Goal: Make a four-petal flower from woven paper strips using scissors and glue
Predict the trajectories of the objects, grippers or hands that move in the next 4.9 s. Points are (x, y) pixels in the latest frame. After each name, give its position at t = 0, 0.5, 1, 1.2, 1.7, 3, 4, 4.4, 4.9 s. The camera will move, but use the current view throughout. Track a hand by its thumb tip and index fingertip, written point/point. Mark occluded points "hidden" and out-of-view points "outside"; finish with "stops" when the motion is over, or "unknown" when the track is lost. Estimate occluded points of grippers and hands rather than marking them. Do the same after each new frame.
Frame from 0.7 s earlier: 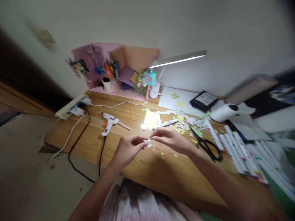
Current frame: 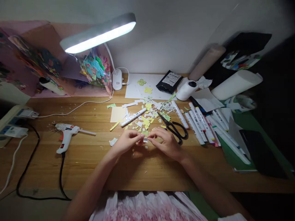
small white folded paper piece: (145, 140) (144, 141) (145, 139) (145, 140) (144, 141) (146, 140) (148, 137) (146, 138) (140, 130)
left hand: (146, 135)/(144, 144) (145, 139)/(144, 144) (146, 139)/(144, 143) (145, 140)/(144, 144) (143, 142)/(142, 145) (146, 138)/(145, 143) (148, 141)/(148, 138) (146, 138)/(145, 139) (140, 130)/(139, 133)
right hand: (149, 139)/(148, 140) (149, 142)/(144, 141) (147, 139)/(146, 140) (148, 140)/(146, 141) (149, 143)/(143, 143) (153, 142)/(146, 140) (150, 137)/(151, 138) (148, 139)/(148, 138) (173, 133)/(174, 129)

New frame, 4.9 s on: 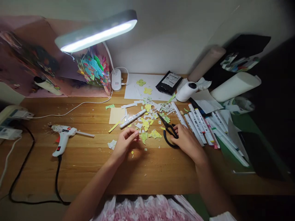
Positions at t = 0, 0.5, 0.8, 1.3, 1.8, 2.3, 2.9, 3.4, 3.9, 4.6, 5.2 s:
black scissors: (169, 128) (154, 144) (154, 147) (153, 146) (163, 135) (170, 128) (175, 129) (177, 127) stops
small white folded paper piece: (140, 132) (143, 127) (146, 130) (146, 129) (151, 130) (148, 129) (149, 132) (155, 136) (157, 140) (158, 139) (157, 137)
left hand: (140, 132)/(138, 135) (144, 127)/(143, 130) (147, 129)/(145, 135) (148, 128)/(145, 135) (150, 130)/(149, 130) (147, 132)/(146, 129) (147, 134)/(148, 132) (154, 139)/(153, 135) (158, 144)/(153, 129) (157, 141)/(153, 129) (158, 141)/(151, 126)
right hand: (172, 135)/(173, 131) (164, 148)/(146, 154) (159, 154)/(145, 156) (154, 152)/(150, 159) (168, 134)/(156, 143) (167, 131)/(172, 134) (173, 132)/(179, 132) (166, 131)/(163, 129) (158, 141)/(158, 139) (158, 138)/(159, 137) (160, 137)/(160, 138)

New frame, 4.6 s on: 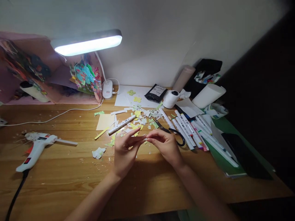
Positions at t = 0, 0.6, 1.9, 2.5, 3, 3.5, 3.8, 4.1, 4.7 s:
small white folded paper piece: (146, 139) (145, 138) (146, 139) hidden hidden hidden hidden hidden (114, 143)
green woven four-petal paper flower: (131, 93) (131, 93) (131, 93) (131, 93) (131, 93) (131, 92) (130, 90) (132, 99) (128, 169)
left hand: (145, 142)/(141, 129) (146, 140)/(139, 126) (145, 141)/(146, 139) (131, 130)/(131, 131) (131, 129)/(132, 132) (131, 127)/(133, 134) (130, 127)/(131, 132) (124, 124)/(125, 126) (115, 145)/(115, 143)
right hand: (147, 138)/(147, 138) (148, 138)/(148, 138) (144, 138)/(145, 138) (136, 97)/(136, 94) (135, 96)/(135, 93) (129, 91)/(129, 89) (129, 90)/(129, 87) (132, 106)/(133, 93) (128, 186)/(126, 160)

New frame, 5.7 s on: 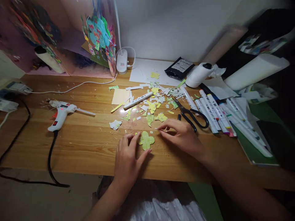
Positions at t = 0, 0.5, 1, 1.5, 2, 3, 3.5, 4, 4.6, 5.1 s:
white hot glue gun: (63, 110) (63, 110) (63, 113) (127, 127) (182, 146) (176, 143) (175, 143) (175, 144) (175, 144) (169, 145)
small white folded paper piece: (157, 129) (151, 144) (151, 137) hidden hidden hidden hidden hidden hidden hidden
left hand: (147, 149)/(140, 133) (147, 149)/(142, 136) (58, 130)/(53, 121) (118, 165)/(115, 163) (143, 157)/(139, 144) (141, 152)/(145, 148) (143, 154)/(147, 148) stops
right hand: (160, 131)/(158, 132) (153, 144)/(150, 142) (156, 138)/(151, 137) (147, 178)/(134, 164) (173, 161)/(167, 157) (172, 156)/(176, 164) (172, 156)/(179, 165) (172, 158)/(180, 167) (172, 157)/(183, 169) (168, 161)/(181, 172)

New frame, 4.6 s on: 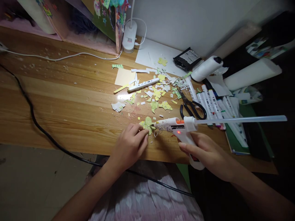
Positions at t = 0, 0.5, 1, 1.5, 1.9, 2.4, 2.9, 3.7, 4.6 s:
white hot glue gun: (181, 129) (175, 129) (182, 116) (168, 113) (85, 99) (58, 84) (62, 85) stops
small white folded paper piece: hidden hidden hidden hidden (162, 116) (160, 115) (160, 116) (149, 126) (149, 127)
left hand: (147, 137)/(150, 132) (147, 136)/(150, 132) (147, 137)/(150, 132) (153, 154)/(150, 138) (86, 133)/(81, 127) (52, 106)/(44, 104) (116, 135)/(123, 122) (153, 150)/(157, 138) (153, 149)/(157, 139)
right hand: (178, 140)/(186, 151) (174, 143)/(187, 152) (179, 132)/(197, 142) (156, 141)/(148, 126) (164, 115)/(163, 117) (163, 115)/(164, 117) (163, 116)/(163, 118) (153, 124)/(153, 127) (153, 126)/(151, 128)

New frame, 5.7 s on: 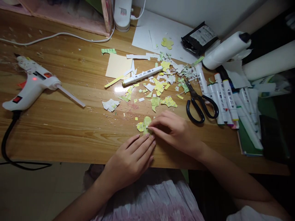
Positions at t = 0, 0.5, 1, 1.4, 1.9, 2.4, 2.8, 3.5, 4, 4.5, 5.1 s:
small white folded paper piece: (147, 128) (148, 128) (148, 127) (149, 128) (161, 122) hidden hidden hidden hidden hidden hidden
green woven four-petal paper flower: (145, 126) (146, 126) (147, 126) (147, 126) (159, 121) (173, 109) (199, 90) (202, 98) (189, 93) (182, 98) (180, 120)
small pale paper scrap: hidden hidden hidden hidden hidden hidden hidden hidden hidden (149, 80) (175, 105)
left hand: (152, 156)/(159, 143) (152, 157)/(158, 143) (152, 156)/(158, 143) (151, 157)/(158, 144) (142, 158)/(155, 149) (142, 111)/(139, 114) (184, 49)/(182, 41) (167, 64)/(173, 61) (151, 79)/(154, 79) (154, 82)/(149, 78) (182, 105)/(165, 112)
right hand: (152, 127)/(151, 128) (152, 127)/(152, 130) (157, 123)/(158, 125) (155, 125)/(157, 125) (168, 120)/(167, 115) (184, 110)/(182, 105) (214, 92)/(209, 90) (219, 96)/(213, 93) (201, 96)/(197, 90) (191, 101)/(188, 97) (177, 109)/(178, 108)

